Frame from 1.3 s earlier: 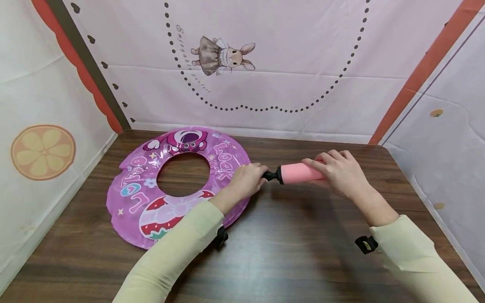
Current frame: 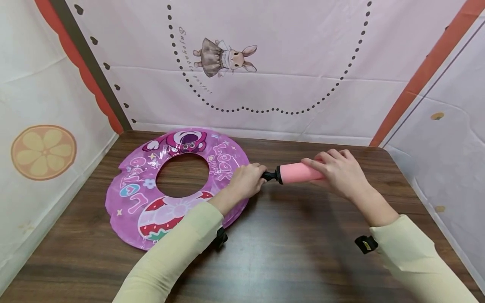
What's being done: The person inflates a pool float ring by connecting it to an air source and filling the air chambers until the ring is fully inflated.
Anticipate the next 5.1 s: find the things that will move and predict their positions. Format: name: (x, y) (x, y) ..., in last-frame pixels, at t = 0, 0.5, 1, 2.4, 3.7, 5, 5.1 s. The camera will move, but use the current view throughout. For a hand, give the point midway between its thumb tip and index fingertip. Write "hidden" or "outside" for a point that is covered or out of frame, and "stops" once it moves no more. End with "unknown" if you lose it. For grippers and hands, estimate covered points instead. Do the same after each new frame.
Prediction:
pink hand air pump: (297, 173) (334, 169) (298, 171) (294, 174) stops
right hand: (307, 172) (349, 171) (307, 169) (302, 173) stops

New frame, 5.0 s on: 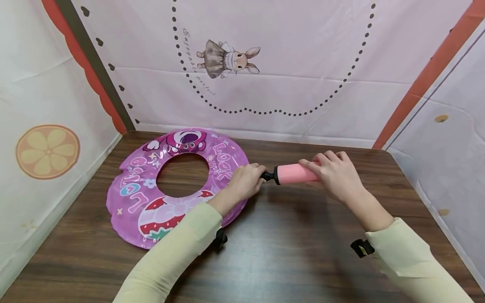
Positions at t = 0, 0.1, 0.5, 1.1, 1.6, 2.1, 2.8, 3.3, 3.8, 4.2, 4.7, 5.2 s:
pink hand air pump: (295, 174) (296, 174) (323, 173) (302, 176) (304, 176) (336, 174) (298, 176) (340, 175) (306, 174) (301, 175) (341, 173) (302, 174)
right hand: (302, 173) (305, 173) (341, 174) (311, 176) (310, 177) (353, 175) (307, 176) (357, 177) (317, 173) (311, 175) (360, 174) (312, 175)

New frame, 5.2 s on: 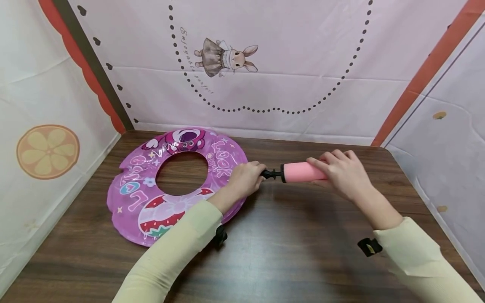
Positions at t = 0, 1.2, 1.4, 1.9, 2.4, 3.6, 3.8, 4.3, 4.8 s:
pink hand air pump: (300, 172) (315, 172) (300, 172) (302, 172) (335, 170) (338, 172) (334, 170) (296, 171) (321, 169)
right hand: (310, 172) (332, 171) (309, 173) (313, 172) (349, 172) (352, 173) (348, 173) (303, 171) (340, 171)

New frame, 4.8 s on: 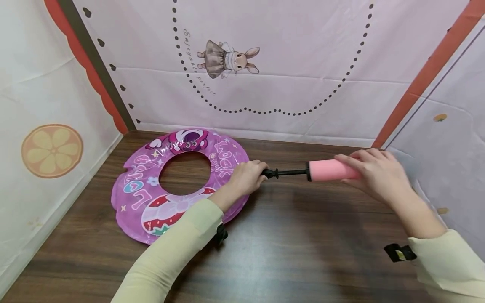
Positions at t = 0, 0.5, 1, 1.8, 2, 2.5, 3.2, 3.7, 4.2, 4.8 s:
pink hand air pump: (321, 170) (309, 172) (295, 172) (325, 171) (303, 172) (302, 172) (321, 172) (297, 172) (333, 171) (298, 170)
right hand: (340, 172) (322, 172) (304, 170) (340, 171) (315, 171) (312, 173) (339, 172) (304, 173) (351, 171) (306, 170)

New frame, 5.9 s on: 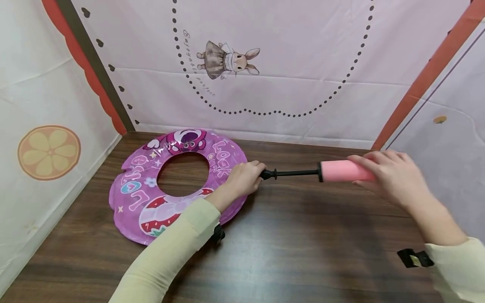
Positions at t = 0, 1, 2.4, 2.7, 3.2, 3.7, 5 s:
pink hand air pump: (331, 171) (315, 174) (318, 175) (336, 173) (294, 173) (310, 175) (305, 173)
right hand: (346, 172) (330, 175) (333, 177) (349, 175) (302, 172) (325, 176) (315, 173)

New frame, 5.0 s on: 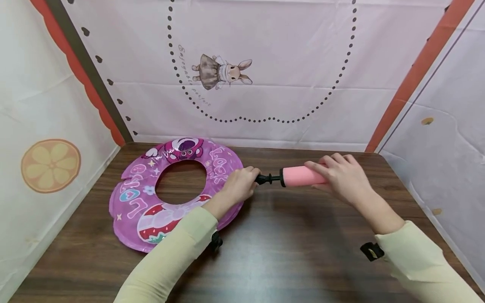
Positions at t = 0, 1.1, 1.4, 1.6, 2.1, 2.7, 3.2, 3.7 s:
pink hand air pump: (299, 176) (289, 177) (299, 178) (316, 176) (303, 177) (296, 177) (330, 172) (290, 176)
right hand: (308, 176) (295, 176) (309, 178) (331, 177) (315, 177) (306, 177) (345, 174) (296, 175)

